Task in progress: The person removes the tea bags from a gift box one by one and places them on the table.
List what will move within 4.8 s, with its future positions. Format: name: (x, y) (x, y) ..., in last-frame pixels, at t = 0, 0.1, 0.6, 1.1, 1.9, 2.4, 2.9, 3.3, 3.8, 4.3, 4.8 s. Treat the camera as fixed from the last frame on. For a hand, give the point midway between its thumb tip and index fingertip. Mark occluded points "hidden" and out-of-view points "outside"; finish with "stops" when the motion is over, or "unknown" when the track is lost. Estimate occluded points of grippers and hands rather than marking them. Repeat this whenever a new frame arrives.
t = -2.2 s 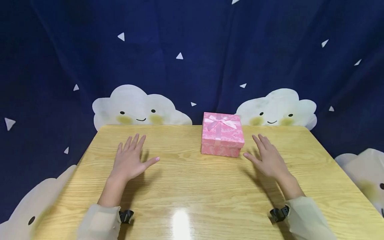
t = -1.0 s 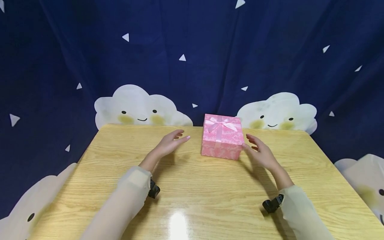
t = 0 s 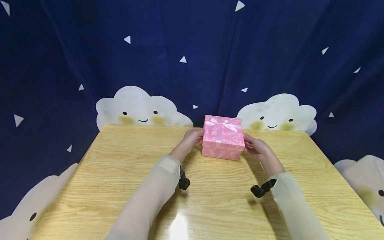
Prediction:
pink gift box lid with bow: (223, 132) (223, 132) (222, 133) (220, 137) (211, 146) (204, 152) (199, 156) (198, 158) (197, 158) (196, 158) (193, 160)
pink gift box base: (221, 153) (222, 152) (221, 154) (218, 158) (210, 169) (204, 177) (199, 182) (197, 184) (197, 184) (196, 185) (193, 188)
left hand: (207, 130) (207, 131) (206, 133) (202, 137) (192, 148) (185, 156) (179, 160) (177, 162) (177, 162) (176, 162) (172, 165)
right hand: (244, 135) (244, 135) (242, 137) (240, 140) (232, 150) (226, 156) (221, 160) (220, 161) (219, 161) (218, 161) (215, 164)

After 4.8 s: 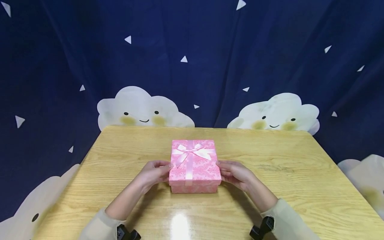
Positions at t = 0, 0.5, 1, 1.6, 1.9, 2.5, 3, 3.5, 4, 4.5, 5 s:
pink gift box lid with bow: (194, 161) (194, 162) (194, 162) (195, 161) (194, 160) (194, 160) (194, 159) (195, 156) (194, 150) (188, 143) (175, 140)
pink gift box base: (194, 189) (195, 191) (201, 196) stops
left hand: (173, 166) (173, 167) (173, 167) (173, 166) (173, 165) (172, 164) (172, 163) (172, 160) (170, 153) (164, 145) (150, 141)
right hand: (217, 164) (217, 165) (217, 164) (217, 164) (217, 164) (217, 162) (218, 162) (218, 159) (218, 154) (214, 148) (201, 143)

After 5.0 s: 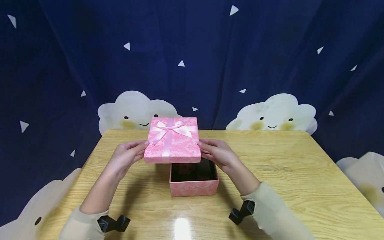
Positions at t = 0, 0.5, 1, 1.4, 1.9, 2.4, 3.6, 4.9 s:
pink gift box lid with bow: (173, 139) (156, 137) (144, 137) (135, 140) (126, 153) (126, 166) (129, 170) (129, 169)
left hand: (149, 141) (133, 139) (121, 140) (110, 144) (101, 158) (103, 171) (108, 173) (145, 158)
right hand: (199, 142) (183, 141) (171, 143) (160, 148) (150, 158) (146, 173) (146, 174) (181, 161)

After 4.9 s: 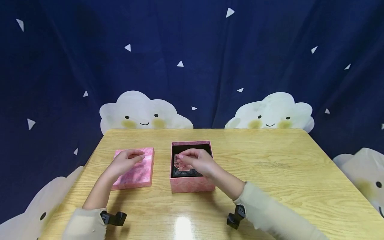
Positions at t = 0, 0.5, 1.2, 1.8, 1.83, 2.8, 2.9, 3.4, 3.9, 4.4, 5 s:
red-labeled tea bag packet: (184, 167) (184, 167) (184, 167) (184, 167) (184, 167) (177, 163) (177, 163) (177, 163) (172, 161) (171, 162) (174, 159)
left hand: (146, 156) (161, 154) (173, 159) stops
right hand: (181, 157) (191, 155) (194, 152) (193, 153) (193, 153) (189, 156) (189, 156) (190, 155) (184, 151) (178, 157) (183, 156)

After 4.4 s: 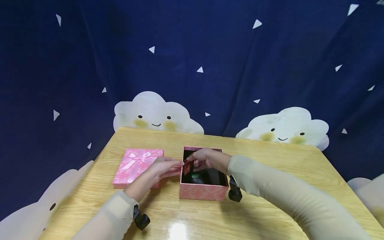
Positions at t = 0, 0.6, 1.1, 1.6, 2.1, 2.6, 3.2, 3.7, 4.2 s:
red-labeled tea bag packet: (188, 168) (191, 166) (197, 167) (206, 166) (209, 165) (215, 159) (223, 155) (228, 151) (233, 148)
right hand: (189, 161) (193, 161) (201, 161) (209, 161) (213, 161) (218, 153) (225, 150) (229, 146) (234, 143)

